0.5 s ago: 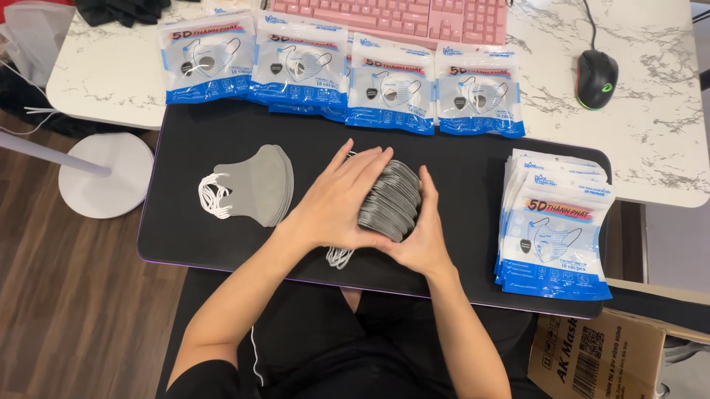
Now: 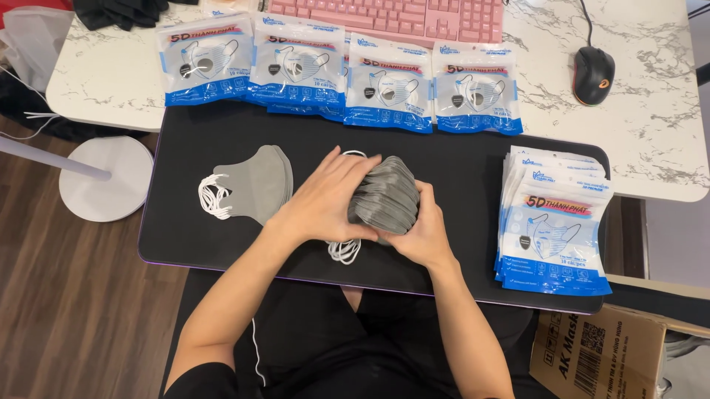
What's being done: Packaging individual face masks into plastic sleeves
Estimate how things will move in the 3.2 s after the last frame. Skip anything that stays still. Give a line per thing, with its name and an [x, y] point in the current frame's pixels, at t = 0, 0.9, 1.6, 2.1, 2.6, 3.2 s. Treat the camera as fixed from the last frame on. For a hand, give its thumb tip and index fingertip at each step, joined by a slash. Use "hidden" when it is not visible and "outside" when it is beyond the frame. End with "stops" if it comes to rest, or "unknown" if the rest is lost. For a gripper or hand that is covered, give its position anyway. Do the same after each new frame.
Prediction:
thick stack of gray face masks: [384, 197] [241, 182] [248, 182] stops
left hand: [381, 244]/[376, 155] [244, 187]/[243, 159] [411, 207]/[414, 177] [409, 200]/[410, 177] [239, 161]/[220, 143] [399, 214]/[397, 208]
right hand: [369, 232]/[402, 184] [265, 209]/[290, 192] [412, 230]/[413, 222] [412, 238]/[416, 229] [405, 222]/[402, 215] [446, 195]/[392, 204]

